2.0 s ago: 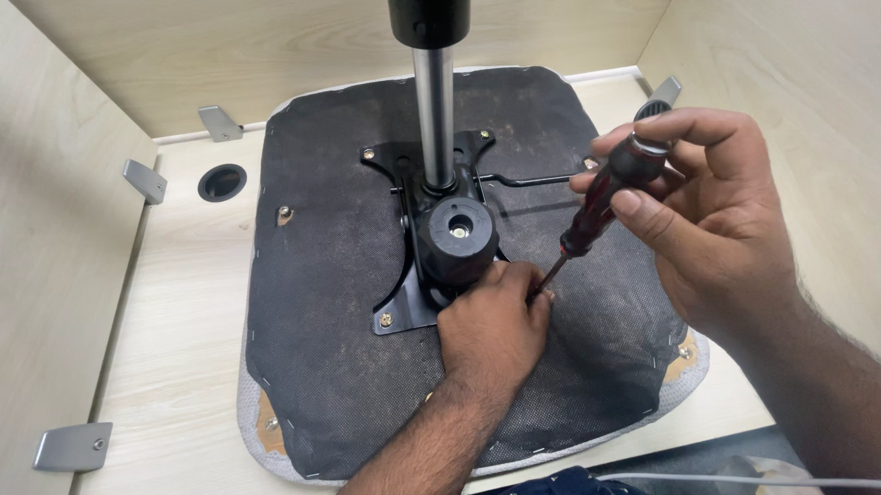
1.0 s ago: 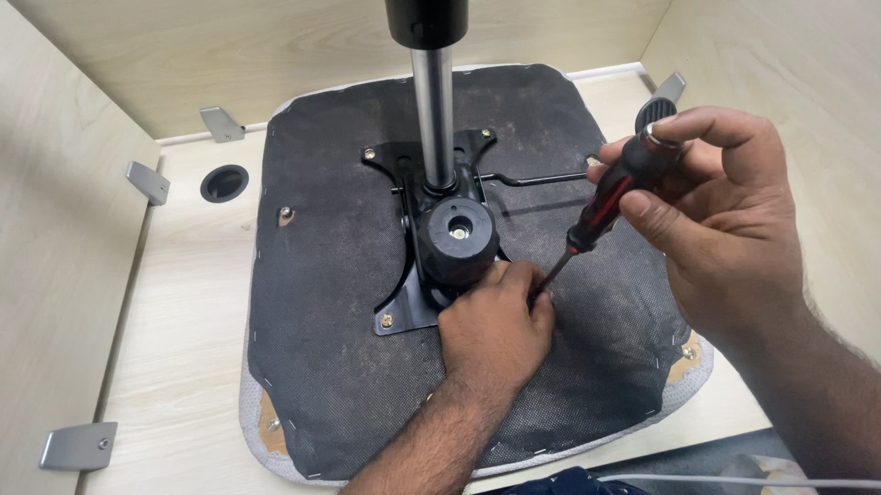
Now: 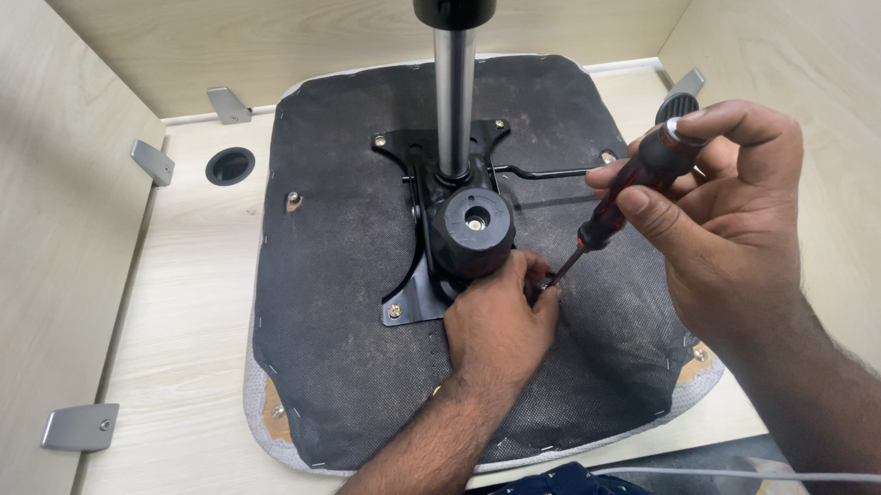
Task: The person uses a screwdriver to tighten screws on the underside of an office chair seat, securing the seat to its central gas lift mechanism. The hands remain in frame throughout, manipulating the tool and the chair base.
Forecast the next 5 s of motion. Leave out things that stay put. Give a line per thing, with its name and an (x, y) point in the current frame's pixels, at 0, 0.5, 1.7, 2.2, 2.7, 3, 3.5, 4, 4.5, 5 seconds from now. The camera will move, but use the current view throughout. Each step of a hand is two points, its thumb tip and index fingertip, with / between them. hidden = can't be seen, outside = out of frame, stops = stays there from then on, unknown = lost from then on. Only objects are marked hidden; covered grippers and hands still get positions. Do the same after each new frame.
red and black screwdriver: (615, 206) (611, 208) stops
left hand: (553, 296)/(535, 272) (551, 295)/(545, 285) (547, 295)/(541, 294) stops
right hand: (633, 195)/(693, 130) (628, 197)/(688, 127) (613, 207)/(655, 131) (648, 204)/(672, 130) (669, 203)/(662, 134) (619, 228)/(652, 147) (614, 222)/(647, 140) (635, 222)/(649, 152) (628, 218)/(649, 149) (607, 237)/(658, 148)

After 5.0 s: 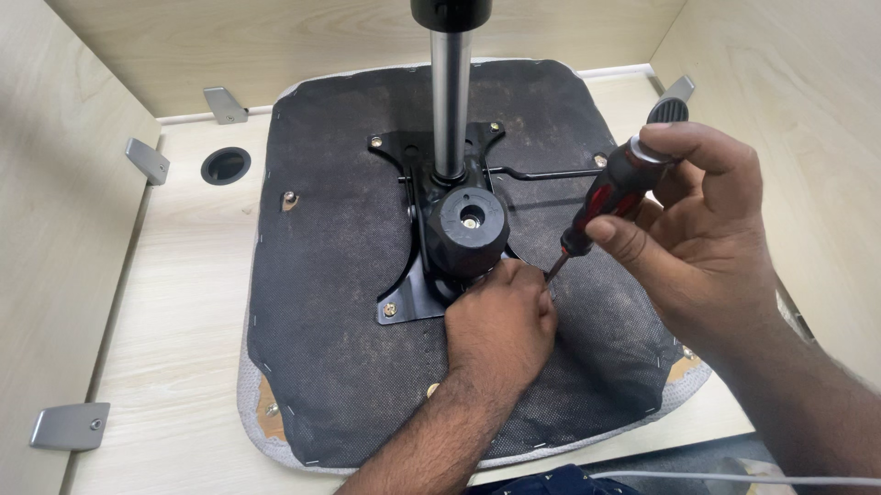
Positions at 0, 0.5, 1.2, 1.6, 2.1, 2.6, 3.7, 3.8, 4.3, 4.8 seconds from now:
left hand: (541, 302)/(531, 293) (542, 297)/(528, 290) (542, 299)/(529, 295) (542, 301)/(531, 300) (547, 296)/(529, 292) (546, 295)/(529, 289) (556, 290)/(537, 301) (552, 291)/(535, 298) (544, 291)/(526, 299) (551, 294)/(532, 301)
right hand: (600, 235)/(649, 148) (626, 222)/(652, 136) (611, 217)/(670, 130) (641, 215)/(681, 124) (633, 205)/(669, 132) (611, 217)/(663, 135) (591, 217)/(592, 146) (603, 215)/(606, 142) (611, 212)/(619, 141) (592, 241)/(616, 157)

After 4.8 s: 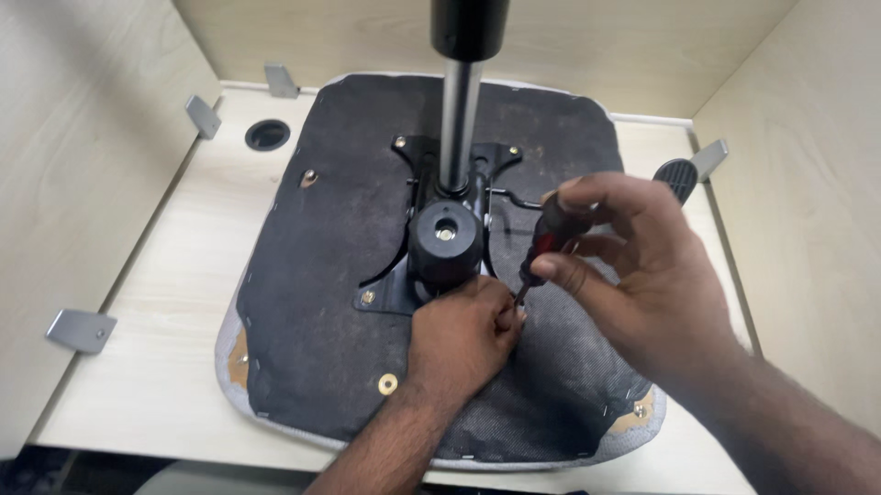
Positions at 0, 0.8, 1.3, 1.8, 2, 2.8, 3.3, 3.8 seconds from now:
left hand: (520, 315)/(501, 318) (522, 318)/(499, 319) (519, 318)/(497, 319) (520, 318)/(499, 315) (520, 319)/(498, 322) (521, 318)/(505, 299) stops
right hand: (542, 270)/(571, 197) (551, 256)/(572, 191) (554, 258)/(570, 184) (550, 259)/(560, 195) (563, 270)/(555, 208) (563, 274)/(544, 222) (559, 271)/(556, 220) (547, 285)/(561, 209)

